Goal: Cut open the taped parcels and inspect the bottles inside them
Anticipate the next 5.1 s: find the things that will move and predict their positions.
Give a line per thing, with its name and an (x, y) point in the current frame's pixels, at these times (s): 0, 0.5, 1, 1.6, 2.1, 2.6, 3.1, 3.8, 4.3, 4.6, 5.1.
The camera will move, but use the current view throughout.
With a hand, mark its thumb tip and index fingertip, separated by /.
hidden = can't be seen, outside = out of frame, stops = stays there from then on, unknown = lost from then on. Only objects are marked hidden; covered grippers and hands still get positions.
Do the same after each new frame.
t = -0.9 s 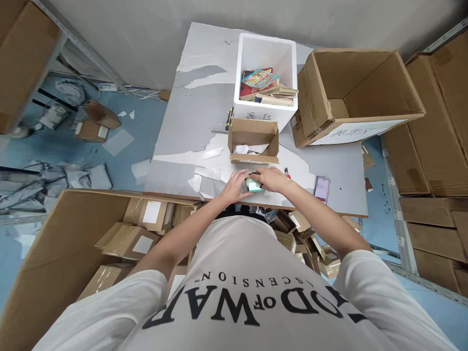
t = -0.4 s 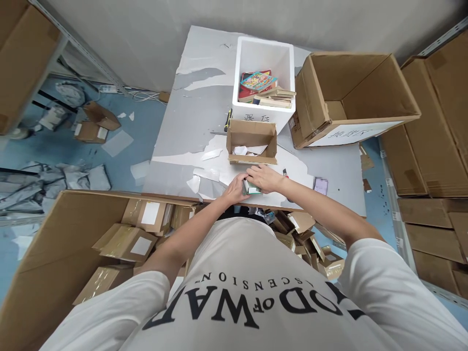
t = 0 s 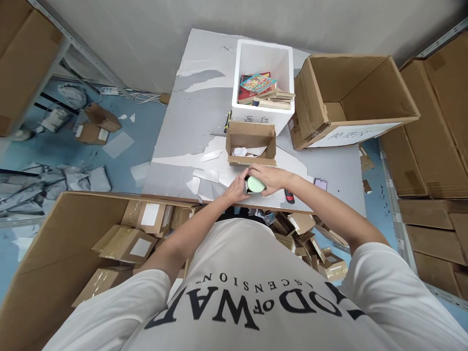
light green bottle: (255, 184) (272, 157) (278, 146) (266, 166) (273, 158) (272, 159) (270, 162) (265, 164) (267, 163) (275, 148) (275, 173)
left hand: (250, 195)/(247, 168) (250, 193)/(241, 163) (257, 181)/(250, 156) (267, 195)/(261, 164) (245, 173)/(267, 176) (260, 191)/(251, 171) (247, 182)/(260, 180) (263, 197)/(245, 179) (254, 194)/(245, 180) (250, 192)/(237, 174) (251, 186)/(247, 172)
right hand: (261, 192)/(248, 178) (283, 166)/(278, 134) (274, 169)/(310, 152) (289, 152)/(290, 140) (304, 123)/(290, 123) (340, 125)/(293, 128) (292, 140)/(293, 134) (286, 138)/(284, 134) (292, 138)/(287, 134) (310, 139)/(307, 125) (295, 179)/(302, 164)

